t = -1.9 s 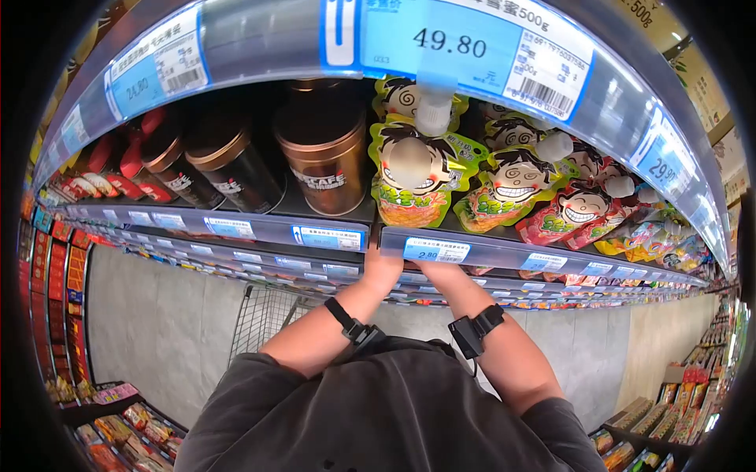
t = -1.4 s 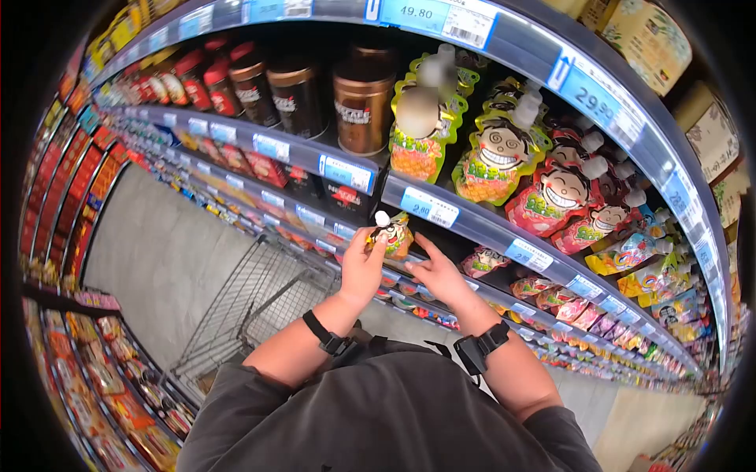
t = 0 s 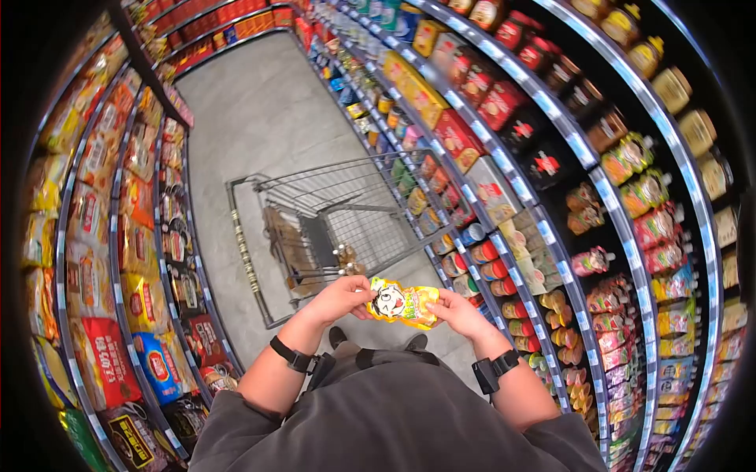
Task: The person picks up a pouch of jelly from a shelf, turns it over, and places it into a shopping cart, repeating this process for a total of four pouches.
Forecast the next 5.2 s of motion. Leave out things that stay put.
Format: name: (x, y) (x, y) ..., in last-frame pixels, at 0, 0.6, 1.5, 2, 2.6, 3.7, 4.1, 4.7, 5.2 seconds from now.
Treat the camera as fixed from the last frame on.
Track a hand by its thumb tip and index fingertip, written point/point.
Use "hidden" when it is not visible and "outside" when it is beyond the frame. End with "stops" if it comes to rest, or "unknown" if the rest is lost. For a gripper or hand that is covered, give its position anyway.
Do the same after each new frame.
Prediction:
yellow jelly pouch with cartoon face: (402, 303) (348, 291) (361, 271) stops
left hand: (374, 291)/(371, 295) (310, 294)/(309, 295) (354, 246)/(348, 248) (362, 259)/(357, 262) (351, 253)/(352, 254) (293, 274)/(298, 271) (370, 266)/(375, 263) (512, 260)/(515, 256) (563, 218)/(565, 214)
right hand: (427, 305)/(420, 300) (348, 287)/(354, 279) (367, 253)/(366, 259) (361, 262)/(362, 269) (366, 257)/(364, 257) (452, 327)/(447, 323) (494, 357)/(489, 353) (540, 353)/(535, 347) (572, 262)/(575, 251)

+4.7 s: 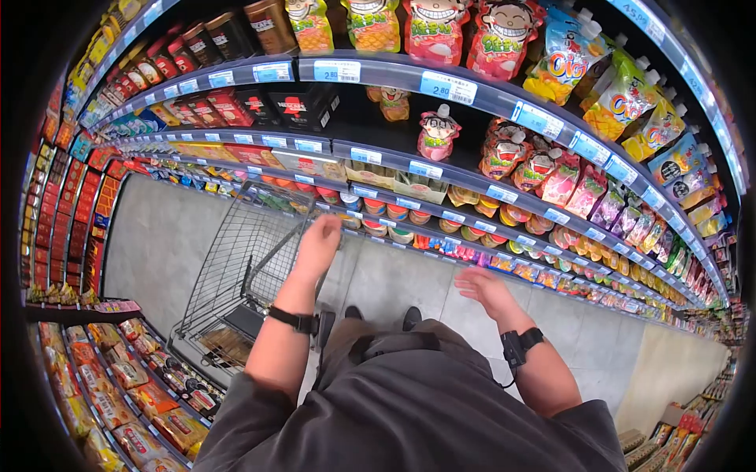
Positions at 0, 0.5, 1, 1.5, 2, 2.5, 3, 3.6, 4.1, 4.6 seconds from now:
yellow jelly pouch with cartoon face: (395, 105) (395, 105) (382, 110) (367, 115) (367, 193) (334, 276) (246, 324) (239, 340) (260, 300) (278, 298)
left hand: (336, 232)/(338, 222) (359, 129)/(361, 122) (383, 107)/(388, 102) (367, 123)/(364, 115) (364, 199)/(367, 196) (302, 280)/(304, 269) (225, 337)/(228, 336) (228, 356)/(230, 358) (252, 303)/(252, 304) (273, 301)/(273, 305)
right hand: (472, 276)/(464, 271) (394, 170)/(397, 149) (386, 109)/(392, 103) (373, 141)/(388, 113) (376, 227)/(375, 204) (361, 281)/(356, 264) (257, 311)/(260, 302) (243, 326)/(245, 321) (261, 297)/(264, 296) (272, 300)/(279, 298)

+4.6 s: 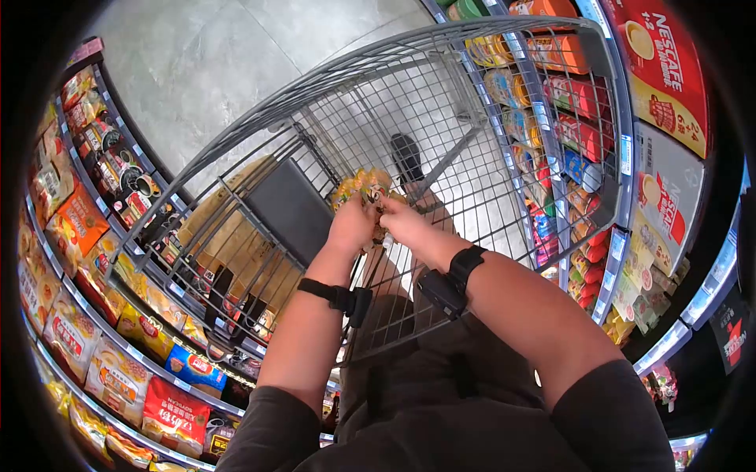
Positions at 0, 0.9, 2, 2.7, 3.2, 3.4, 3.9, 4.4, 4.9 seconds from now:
left hand: (369, 203)/(359, 200) (341, 299)/(339, 276) (716, 305)/(718, 292) unknown
right hand: (379, 220)/(380, 198) (565, 372)/(563, 350) (687, 365)/(698, 342) (704, 326)/(713, 318) (702, 316)/(707, 308) (701, 318)/(711, 308) (686, 372)/(701, 349) (615, 402)/(621, 387) (584, 404)/(585, 391)

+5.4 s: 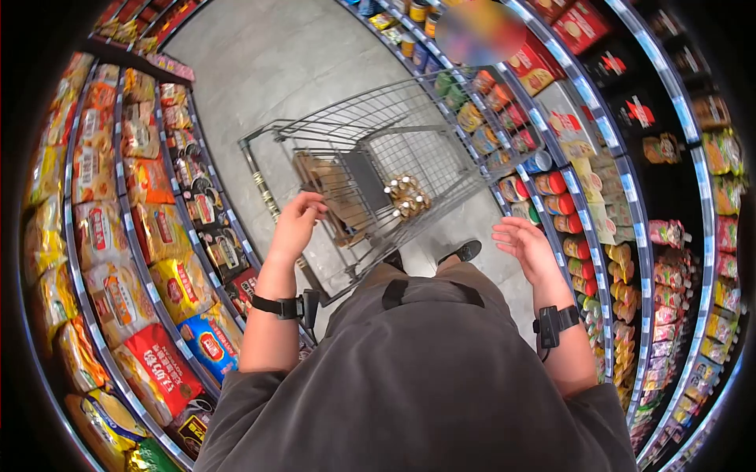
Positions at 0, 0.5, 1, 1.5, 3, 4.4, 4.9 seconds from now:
yellow jelly pouch with cartoon face: (409, 185) (409, 185) (409, 185) (410, 183) (455, 251) (647, 218) (659, 192)
left hand: (313, 209)/(322, 199) (317, 209)/(325, 201) (379, 180)/(382, 179) (412, 180)/(410, 182) (440, 218)/(452, 185) (648, 219)/(651, 204) (659, 185)/(664, 177)
right hand: (513, 230)/(503, 221) (459, 198)/(449, 193) (433, 165)/(426, 167) (413, 165)/(411, 171) (468, 286)/(458, 266) (651, 236)/(651, 225) (656, 193)/(660, 196)

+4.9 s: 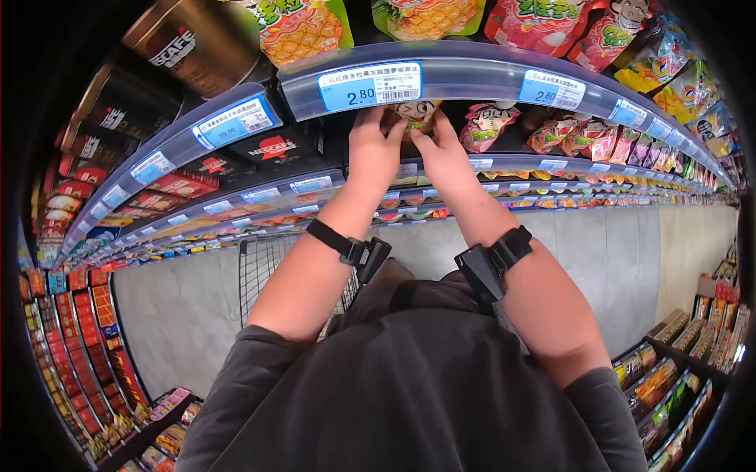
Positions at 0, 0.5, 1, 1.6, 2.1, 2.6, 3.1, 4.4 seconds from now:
yellow jelly pouch with cartoon face: (415, 116) (406, 121) (407, 119) (405, 98) (403, 81) stops
left hand: (400, 122)/(391, 103) (386, 147)/(377, 119) (398, 121)/(399, 105) (405, 101)/(406, 89) (360, 169)/(370, 153) (315, 383)/(311, 373) (335, 469)/(331, 463) (311, 404)/(311, 397)
right hand: (411, 134)/(423, 110) (414, 149)/(426, 109) (414, 117)/(417, 97) (412, 87)/(411, 78) (439, 167)/(422, 149) (537, 265)/(523, 260) (489, 310)/(476, 310) (311, 357)/(313, 357)

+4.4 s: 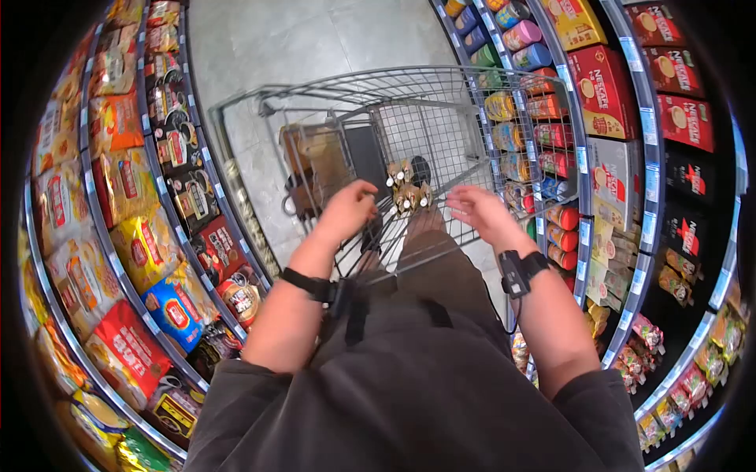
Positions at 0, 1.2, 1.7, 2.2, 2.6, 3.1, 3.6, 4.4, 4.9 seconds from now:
yellow jelly pouch with cartoon face: (423, 195) (441, 194) (409, 247) (475, 294) (572, 349) (609, 357) (663, 313) (661, 277) (674, 267)
left hand: (370, 199)/(376, 192) (437, 195)/(440, 175) (382, 249)/(378, 203) (464, 352)/(459, 323) (558, 379)/(562, 367) (604, 371)/(613, 364) (658, 319)/(680, 312) (662, 282)/(672, 269) (667, 276)/(680, 256)
right hand: (465, 194)/(454, 189) (452, 176)/(442, 176) (441, 266)/(424, 255) (479, 338)/(477, 321) (567, 370)/(563, 361) (604, 378)/(609, 362) (657, 332)/(666, 319) (658, 296)/(666, 287) (669, 283)/(677, 272)

